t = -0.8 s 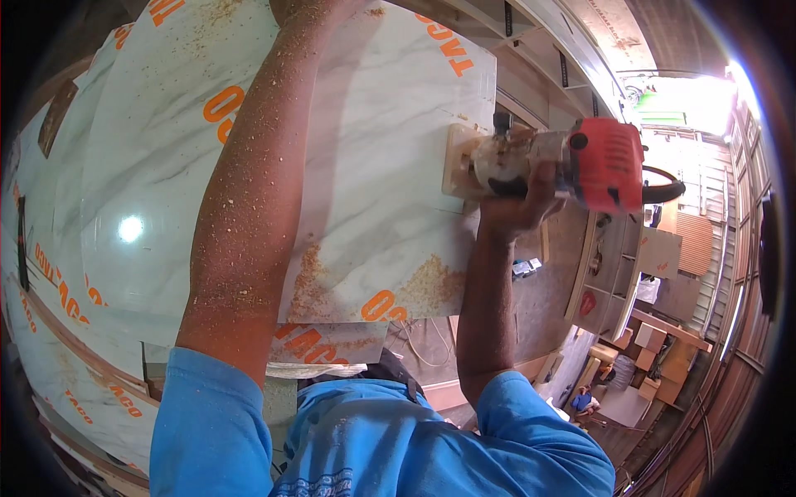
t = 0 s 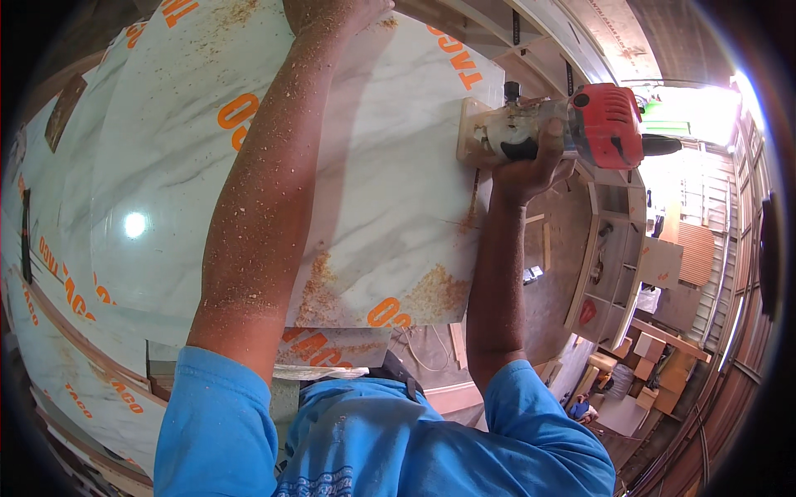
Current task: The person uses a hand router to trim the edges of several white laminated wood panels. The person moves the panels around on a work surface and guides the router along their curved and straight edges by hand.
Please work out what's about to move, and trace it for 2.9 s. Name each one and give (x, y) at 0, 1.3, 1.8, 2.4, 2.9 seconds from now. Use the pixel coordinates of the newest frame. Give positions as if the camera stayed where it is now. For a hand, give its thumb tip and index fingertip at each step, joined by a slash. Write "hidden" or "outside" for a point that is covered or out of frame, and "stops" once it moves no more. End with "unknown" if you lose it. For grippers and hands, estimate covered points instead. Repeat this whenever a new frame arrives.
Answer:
red and silver hand router: (560, 128) (541, 304) (547, 294) (545, 288) (539, 305)
white marble-pattern laminated panel: (333, 164) (333, 164) (257, 184) (218, 171) (188, 254)
left hand: (386, 3)/(349, 0) (433, 316)/(431, 316) (401, 313)/(406, 301) (199, 313)/(209, 304) (160, 369)/(188, 361)
right hand: (548, 122)/(554, 110) (521, 297)/(546, 294) (557, 291)/(555, 272) (564, 292)/(553, 266) (560, 311)/(546, 284)

